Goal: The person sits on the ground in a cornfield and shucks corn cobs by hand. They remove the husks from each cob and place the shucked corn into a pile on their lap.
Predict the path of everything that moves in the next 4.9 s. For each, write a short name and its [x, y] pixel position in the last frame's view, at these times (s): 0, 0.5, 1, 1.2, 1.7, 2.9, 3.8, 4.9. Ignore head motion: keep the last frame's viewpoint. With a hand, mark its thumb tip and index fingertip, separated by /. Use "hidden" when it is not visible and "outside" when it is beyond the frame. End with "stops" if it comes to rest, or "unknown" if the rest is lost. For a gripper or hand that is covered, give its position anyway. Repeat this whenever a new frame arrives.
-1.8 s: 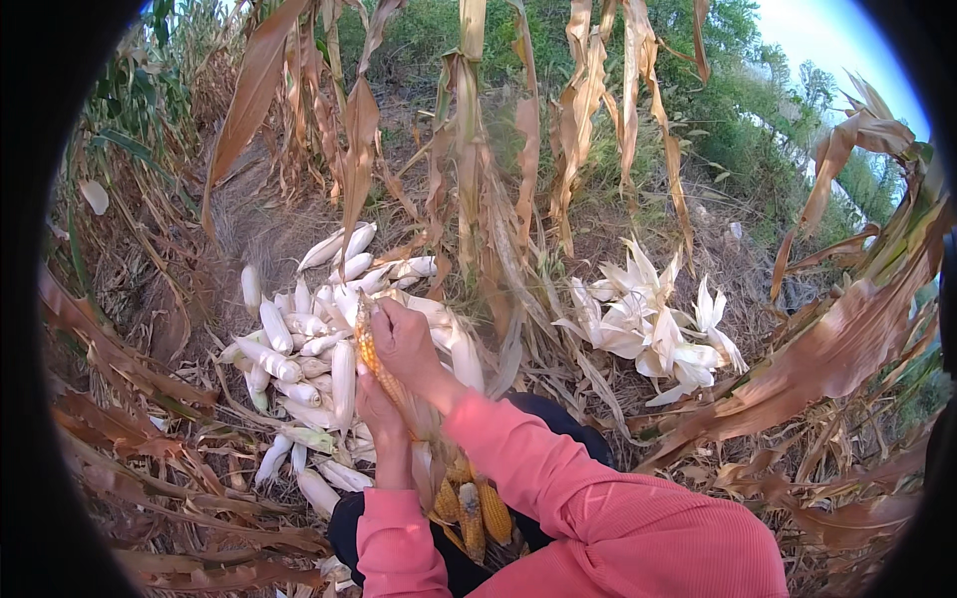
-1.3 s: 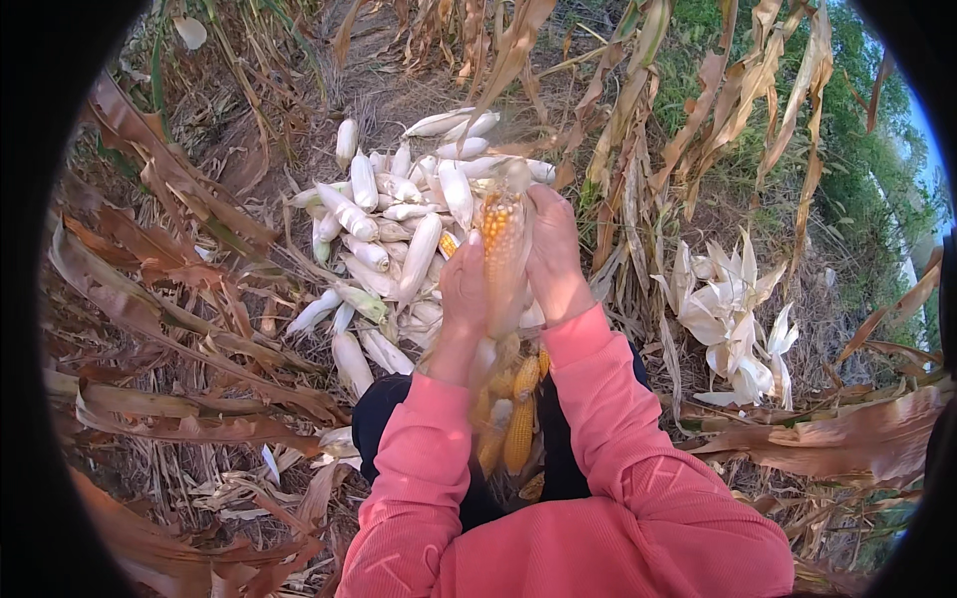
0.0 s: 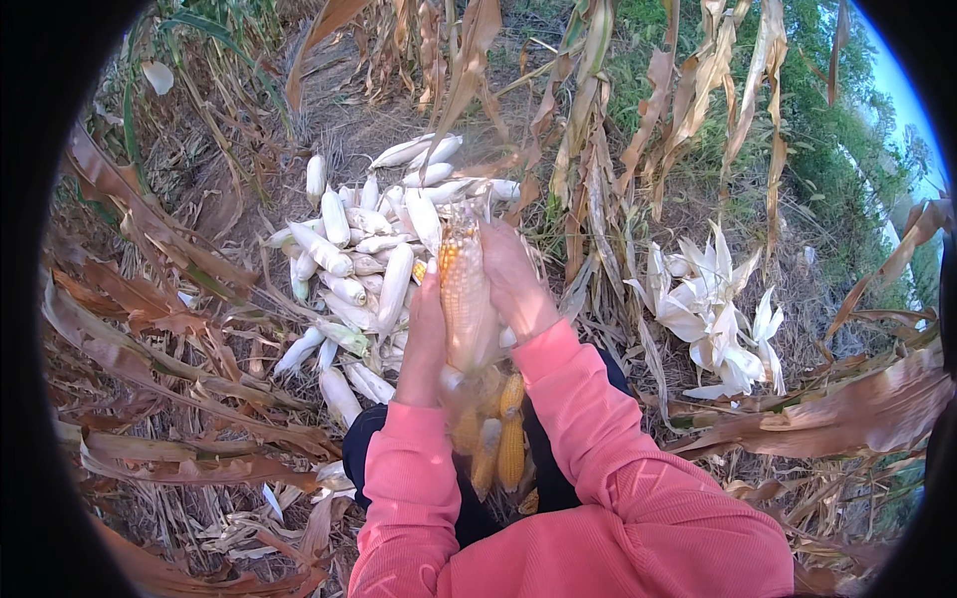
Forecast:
plump yellow corn cob: [465, 292] [452, 279] [360, 291] [354, 294] [383, 280] [393, 295] [325, 291] [441, 243]
pale corn husk bundle: [473, 321] [470, 305] [457, 311] [445, 326] [421, 338] [444, 369] [423, 337] [487, 232]
left hand: [425, 268]/[459, 262] [452, 270]/[447, 254] [293, 293]/[320, 268] [288, 288]/[308, 266] [379, 253]/[380, 242] [357, 268]/[374, 254] [264, 309]/[278, 275] [453, 294]/[427, 254]
right hand: [468, 210]/[452, 221] [503, 201]/[476, 214] [572, 190]/[560, 223] [501, 214]/[519, 215] [400, 281]/[403, 243] [399, 281]/[403, 271] [495, 221]/[498, 213] [467, 230]/[456, 218]

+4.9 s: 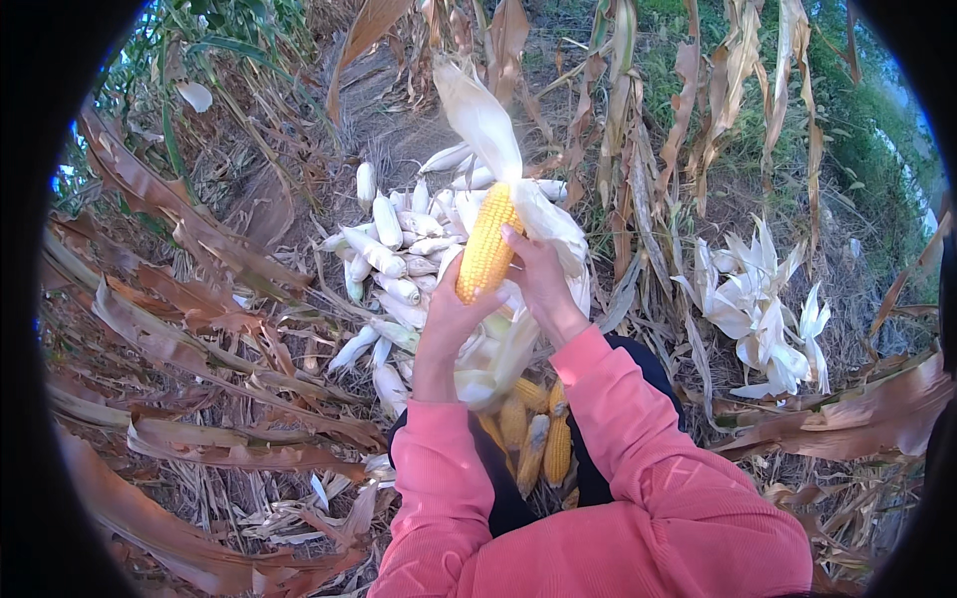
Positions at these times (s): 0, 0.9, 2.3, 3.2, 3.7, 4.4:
plump yellow corn cob: [487, 244] [519, 269] [382, 292] [375, 296] [391, 282] [408, 279]
pale corn husk bundle: [531, 232] [542, 177] [508, 339] [507, 368] [509, 336] [767, 290]
left hand: [500, 291]/[475, 254] [532, 309]/[501, 269] [364, 285]/[397, 250] [342, 280]/[383, 252] [357, 269]/[393, 247] [387, 265]/[409, 254]
right hand: [511, 230]/[502, 220] [541, 199]/[535, 190] [546, 322]/[521, 304] [546, 355]/[524, 342] [553, 328]/[544, 321] [741, 287]/[736, 291]

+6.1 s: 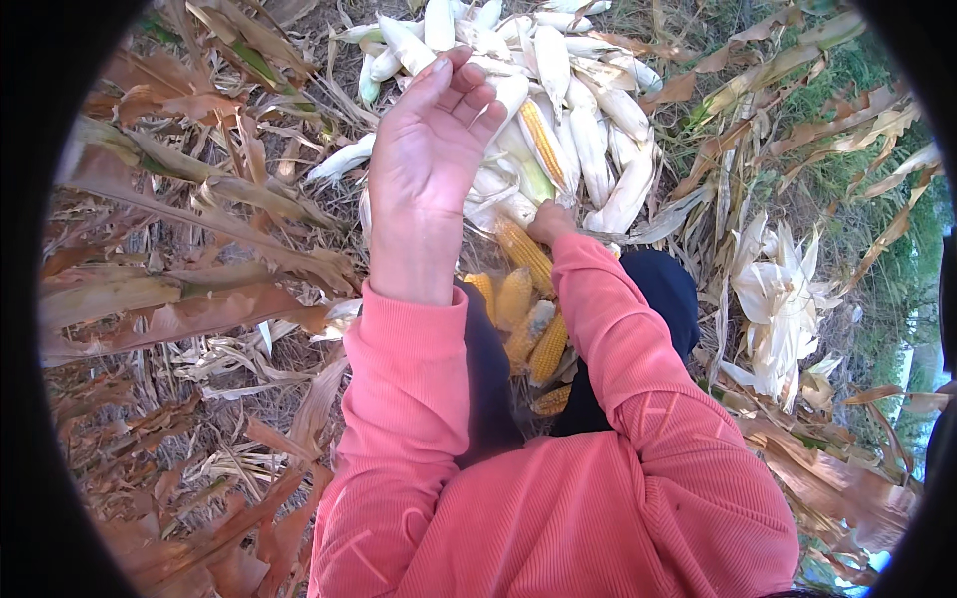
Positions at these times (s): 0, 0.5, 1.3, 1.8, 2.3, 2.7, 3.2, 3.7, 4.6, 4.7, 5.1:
slender yellow corn cob: [501, 202] [501, 202] [517, 125] [489, 159] [510, 157] [540, 151] [551, 164] [567, 188] [458, 162] [452, 165] [439, 136]
long white corn husk bundle: hidden hidden [517, 125] [497, 161] [525, 160] [560, 155] [572, 170] [589, 195] [522, 249] [524, 254] [514, 246]
left hand: [440, 69]/[457, 57] [448, 66]/[463, 59] [400, 73]/[403, 69] [457, 61]/[477, 62] [510, 86]/[522, 85] [543, 104]/[549, 95] [564, 122]/[570, 112] [575, 134]/[578, 124] [370, 86]/[372, 76] [353, 88]/[356, 79] [349, 67]/[363, 59]
right hand: [531, 225]/[546, 210] [508, 231]/[530, 224] [559, 189]/[535, 180] [506, 239]/[508, 185] [528, 189]/[527, 146] [572, 119]/[577, 97] [580, 122]/[587, 122] [599, 146]/[607, 147] [573, 339]/[569, 333] [575, 354]/[568, 348] [549, 346]/[541, 326]

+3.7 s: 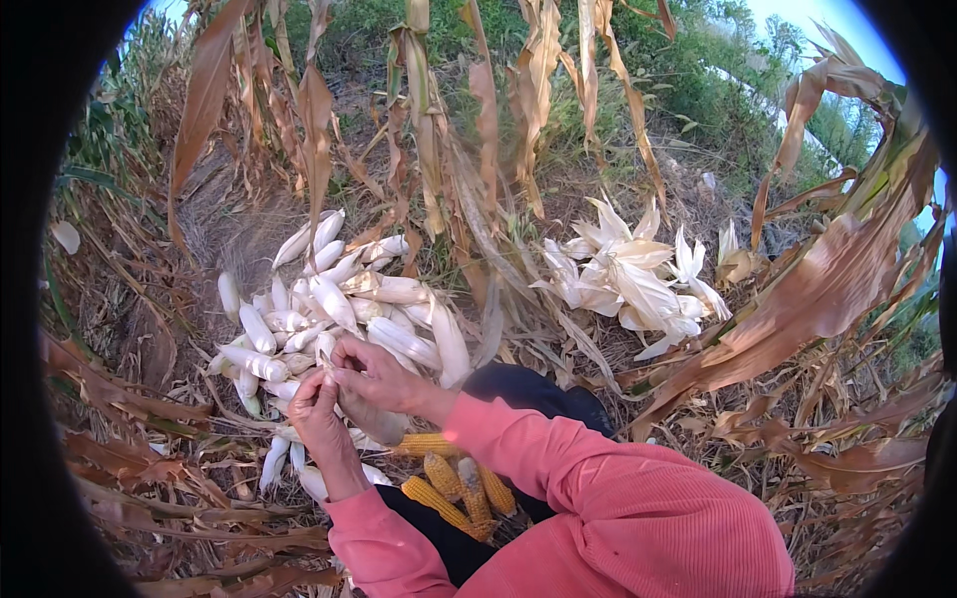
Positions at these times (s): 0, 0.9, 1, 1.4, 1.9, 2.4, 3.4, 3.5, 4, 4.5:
slender yellow corn cob: [363, 404] [309, 434] [308, 438] [285, 429] [316, 409] [328, 414] [340, 373] [368, 396] [385, 341] [406, 296]
long white corn husk bundle: [363, 404] [373, 457] [378, 458] [357, 462] [395, 462] [418, 466] [433, 467] [443, 452] [370, 412] [358, 384]
left hand: [330, 378]/[328, 370] [233, 427]/[230, 420] [227, 433]/[224, 427] [214, 427]/[216, 418] [246, 397]/[251, 387] [253, 397]/[265, 397] [277, 389]/[282, 384] [283, 385]/[288, 380] [256, 398]/[265, 400] [240, 408]/[225, 408]
right hand: [334, 381]/[343, 373] [470, 475]/[464, 474] [486, 480]/[480, 481] [452, 494]/[438, 486] [353, 452]/[336, 423] [369, 448]/[348, 414] [343, 399]/[334, 392] [347, 375]/[335, 386] [391, 305]/[374, 316] [414, 268]/[403, 266]

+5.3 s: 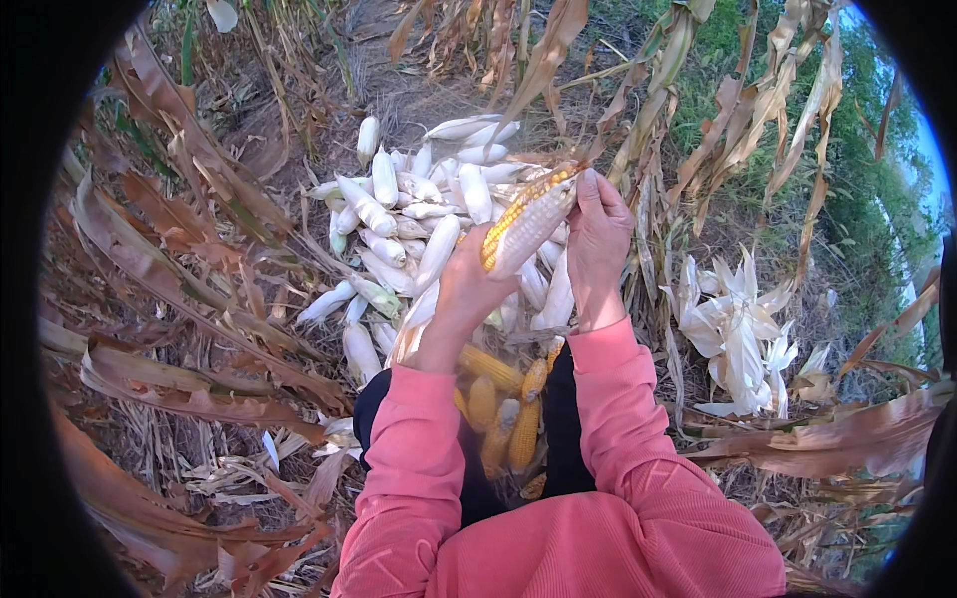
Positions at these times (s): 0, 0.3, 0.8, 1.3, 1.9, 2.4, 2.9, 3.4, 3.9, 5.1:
slender yellow corn cob: [529, 221] [523, 220] [532, 226] [462, 197] [434, 214] [404, 216] [449, 195] [475, 203] [498, 221] [503, 258]
long white corn husk bundle: [426, 314] [415, 308] [416, 316] [490, 294] [468, 324] [464, 342] [473, 351] [470, 362] [472, 375] [496, 396]
left hand: [513, 276]/[496, 228] [497, 267]/[485, 228] [502, 273]/[488, 237] [499, 258]/[483, 228] [422, 221]/[434, 211] [398, 210]/[405, 200] [485, 232]/[440, 198] [488, 248]/[449, 197] [493, 262]/[483, 217] [510, 260]/[512, 217]
right hand: [583, 179]/[575, 166] [583, 181]/[579, 169] [591, 191]/[589, 186] [570, 210]/[569, 214] [509, 287]/[514, 289] [522, 326]/[522, 317] [457, 178]/[475, 149] [498, 140]/[491, 136] [536, 158]/[522, 156] [536, 170]/[520, 168]

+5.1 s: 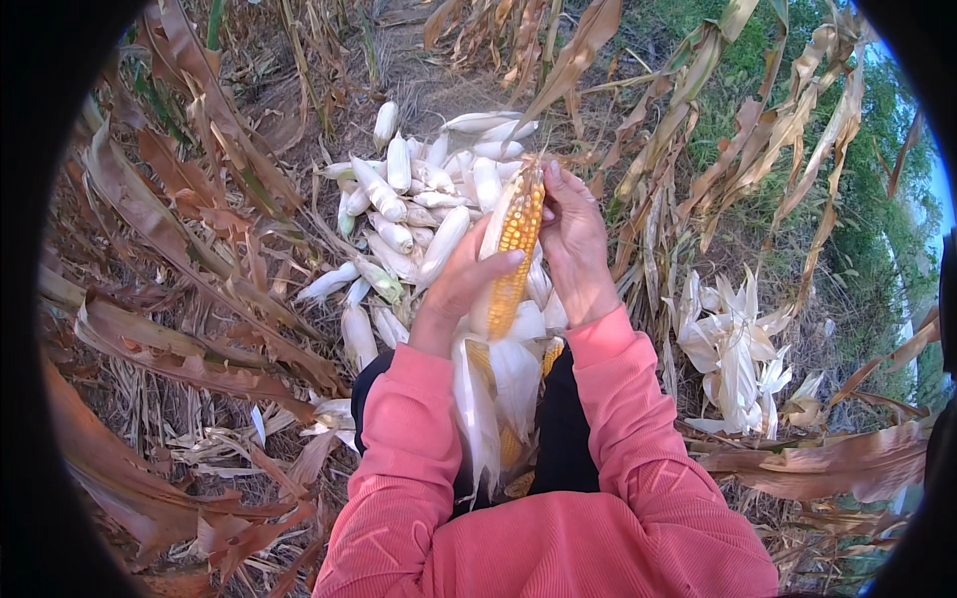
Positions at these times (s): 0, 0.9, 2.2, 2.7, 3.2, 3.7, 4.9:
slender yellow corn cob: [513, 251] [384, 222] [439, 246] [521, 262] [418, 241] [446, 248] [471, 270]
long white corn husk bundle: [493, 389] [497, 276] [477, 379] [480, 386] [510, 374] [517, 335] [740, 352]
left hand: [521, 254]/[525, 212] [351, 202]/[361, 192] [462, 234]/[438, 204] [532, 277]/[521, 239] [434, 195]/[402, 187] [443, 197]/[445, 195] [497, 235]/[488, 227]
right hand: [554, 168]/[538, 165] [612, 233]/[608, 239] [445, 326]/[449, 299] [449, 312]/[449, 283] [473, 322]/[466, 303] [530, 273]/[532, 251] [767, 268]/[793, 245]

